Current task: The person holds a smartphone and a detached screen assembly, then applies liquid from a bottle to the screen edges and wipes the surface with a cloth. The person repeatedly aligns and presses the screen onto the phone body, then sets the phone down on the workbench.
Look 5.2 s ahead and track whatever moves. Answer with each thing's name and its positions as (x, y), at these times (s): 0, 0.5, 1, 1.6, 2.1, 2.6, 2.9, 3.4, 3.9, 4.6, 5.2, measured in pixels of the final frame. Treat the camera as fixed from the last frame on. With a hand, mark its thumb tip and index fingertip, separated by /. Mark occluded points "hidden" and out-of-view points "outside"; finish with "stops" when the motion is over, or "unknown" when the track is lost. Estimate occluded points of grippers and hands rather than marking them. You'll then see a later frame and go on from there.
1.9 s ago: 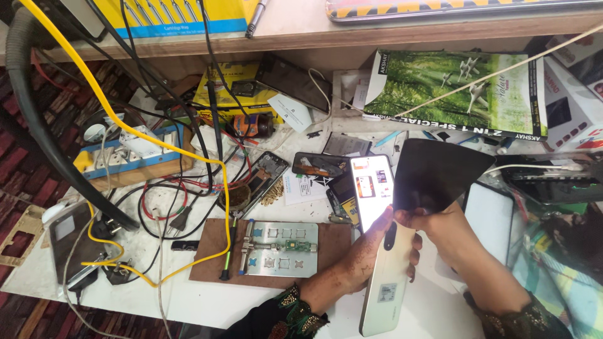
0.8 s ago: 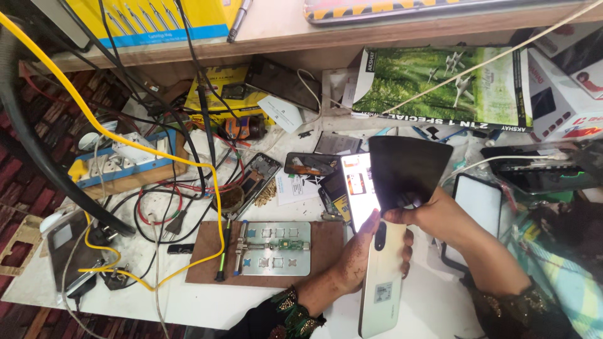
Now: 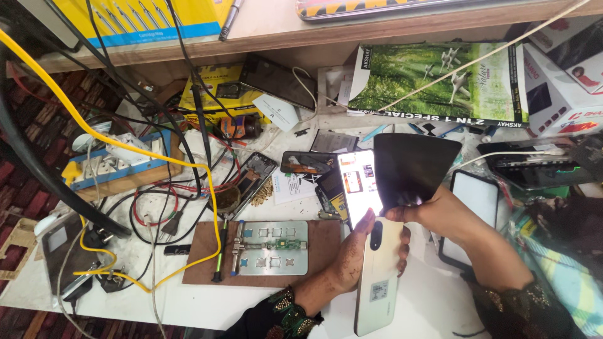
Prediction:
pale green-gold smartphone: (380, 277) (379, 277) (378, 275) (390, 265) (393, 271) (398, 273) (400, 274) (395, 270) (390, 286) (385, 280) (389, 291)
thin black screen-shaped sheet: (414, 169) (413, 170) (414, 173) (502, 284) (499, 285) (504, 281) (507, 256) (503, 248) (504, 244) (422, 171) (413, 188)
left hand: (368, 207)/(398, 227) (367, 208)/(398, 228) (367, 206)/(400, 225) (392, 306)/(401, 226) (396, 324)/(401, 233) (401, 321)/(413, 235) (395, 313)/(410, 238) (381, 298)/(417, 244) (378, 273)/(431, 249) (368, 205)/(422, 240) (371, 219)/(416, 249)
right hand: (389, 216)/(388, 196) (392, 217)/(390, 199) (396, 217)/(390, 192) (431, 264)/(409, 251) (432, 274)/(412, 262) (437, 277)/(425, 262) (455, 268)/(426, 253) (419, 276)/(416, 252) (433, 268)/(412, 248) (398, 221)/(399, 214) (396, 232)/(397, 226)

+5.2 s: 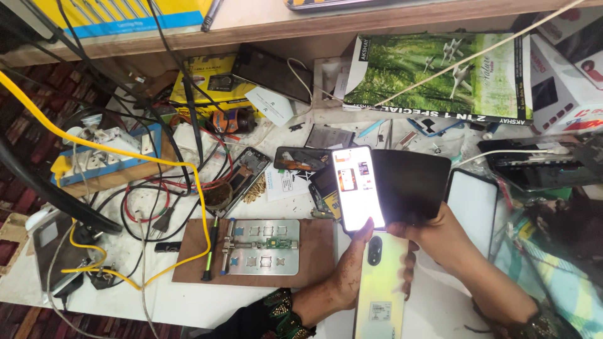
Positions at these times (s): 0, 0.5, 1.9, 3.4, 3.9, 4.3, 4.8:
pale green-gold smartphone: (383, 290) (382, 291) (379, 290) (409, 258) (404, 267) (402, 265) (399, 261)
thin black screen-shaped sheet: (411, 186) (401, 189) (408, 185) (523, 284) (517, 292) (508, 280) (500, 280)
left hand: (367, 217)/(411, 248) (367, 218)/(412, 249) (366, 214)/(412, 245) (417, 292)/(426, 245) (411, 316)/(418, 242) (409, 304)/(417, 245) (410, 293)/(419, 242)
right hand: (392, 230)/(393, 224) (392, 230)/(393, 220) (397, 230)/(398, 214) (477, 270)/(442, 241) (478, 278)/(441, 250) (471, 279)/(434, 244) (451, 273)/(430, 243)

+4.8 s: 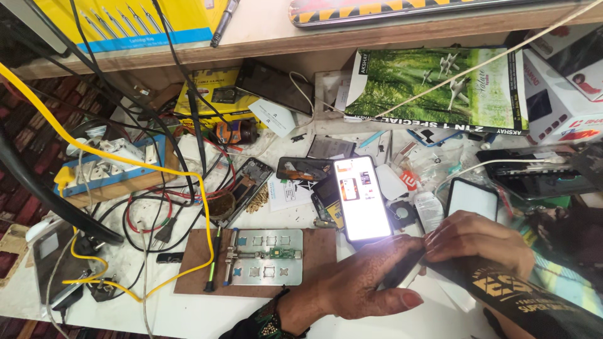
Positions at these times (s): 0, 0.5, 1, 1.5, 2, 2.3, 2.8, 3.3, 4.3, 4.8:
thin black screen-shaped sheet: (504, 288) (497, 290) (495, 291) (509, 306) (507, 307) (507, 307) (503, 297) (497, 294) (489, 286) (488, 286)
left hand: (415, 302)/(423, 250) (418, 301)/(420, 254) (415, 298)/(418, 250) (416, 330)/(418, 245) (416, 338)/(417, 252) (418, 338)/(420, 247) (416, 325)/(419, 244) (415, 317)/(416, 239) (413, 307)/(411, 238) (412, 306)/(410, 236)
right hand: (455, 281)/(433, 252) (452, 284)/(431, 249) (446, 280)/(430, 249) (478, 286)/(438, 262) (465, 285)/(439, 266) (454, 289)/(436, 266) (426, 275)/(429, 261) (427, 278)/(425, 257) (437, 275)/(423, 252) (444, 276)/(420, 251)

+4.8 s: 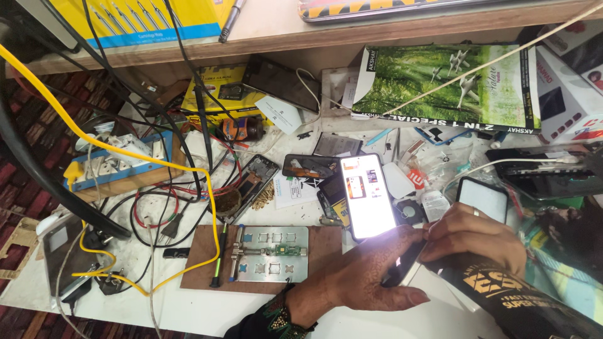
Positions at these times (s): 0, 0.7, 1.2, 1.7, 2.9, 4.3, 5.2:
pale green-gold smartphone: (403, 266) (394, 270) (395, 292) (406, 293) (400, 239) (402, 322) (402, 322)
thin black screen-shaped sheet: (497, 287) (517, 269) (499, 187) (441, 180) (417, 174) (392, 174) (393, 197)
brown bottle with orange label: (243, 129) (243, 129) (243, 129) (243, 129) (245, 133) (479, 176) (483, 187)
green bottle cap: hidden hidden hidden hidden hidden (508, 137) (505, 150)
left hand: (419, 305)/(417, 235) (405, 268)/(429, 240) (393, 244)/(438, 246) (421, 221)/(449, 251) (399, 228)/(430, 256) (399, 207)/(394, 213) (394, 206)/(353, 178)
right hand: (452, 276)/(427, 250) (435, 258)/(422, 241) (491, 247)/(455, 202) (541, 156)/(514, 156) (237, 142)/(247, 127) (491, 181)/(498, 147) (499, 167)/(489, 148)

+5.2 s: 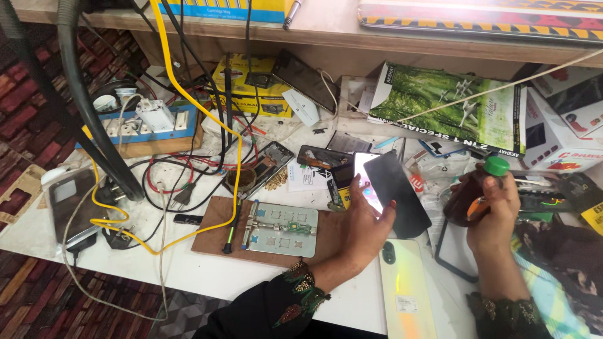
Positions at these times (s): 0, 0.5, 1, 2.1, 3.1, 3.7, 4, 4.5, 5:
pale green-gold smartphone: (406, 292) (406, 292) (406, 292) (406, 292) (406, 292) (419, 290) (420, 292) (417, 290) (415, 284)
thin black screen-shaped sheet: (397, 194) (379, 172) (379, 172) (379, 172) (379, 172) (379, 172) (379, 172) (412, 202) (411, 196)
brown bottle with orange label: (473, 197) (414, 239) (411, 241) (404, 228) (478, 186) (468, 183) (475, 182) (473, 177) (450, 172)
green bottle cap: (497, 167) (400, 210) (401, 205) (397, 193) (319, 204) stops
left hand: (393, 205)/(359, 176) (404, 199)/(419, 185) (399, 207)/(419, 198) (393, 196)/(383, 156) (373, 215)/(363, 203) (433, 283)/(387, 232) (419, 274)/(381, 228) (412, 273)/(371, 224) (410, 266)/(367, 221)
right hand: (488, 181)/(481, 165) (428, 227)/(402, 197) (442, 231)/(392, 209) (414, 217)/(395, 190) (486, 172)/(498, 162) (460, 164)/(482, 151) (460, 160)/(484, 146) (457, 159)/(486, 143) (429, 166)/(457, 143)

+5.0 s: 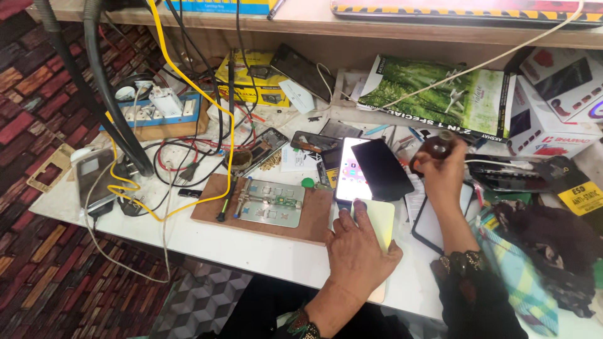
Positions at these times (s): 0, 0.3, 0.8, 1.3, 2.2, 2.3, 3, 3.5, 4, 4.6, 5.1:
pale green-gold smartphone: (377, 245) (372, 240) (373, 239) (377, 239) (387, 215) (385, 217) (387, 240) (386, 239) (386, 237) (385, 233) (389, 238)
thin black screen-shaped sheet: (382, 169) (375, 153) (377, 156) (382, 158) (392, 118) (386, 131) (419, 144) (413, 143) (409, 140) (402, 135) (413, 140)
brown bottle with orange label: (432, 155) (425, 153) (426, 153) (426, 153) (426, 153) (426, 153) hidden hidden hidden (437, 145) (497, 161)
left hand: (392, 244)/(353, 201) (387, 237)/(350, 196) (389, 242)/(352, 196) (395, 242)/(358, 193) (394, 185)/(405, 167) (392, 187)/(404, 170) (401, 211)/(412, 178) (403, 207)/(409, 173) (398, 207)/(406, 171) (395, 205)/(399, 167) (403, 210)/(409, 173)
right hand: (416, 151)/(444, 129) (412, 157)/(456, 135) (413, 207)/(403, 200) (385, 224)/(380, 222) (404, 199)/(396, 187) (403, 200)/(396, 194) (429, 175)/(456, 142) (420, 177)/(445, 147) (424, 177)/(443, 149) (427, 155)/(446, 127) (479, 175)/(517, 137)

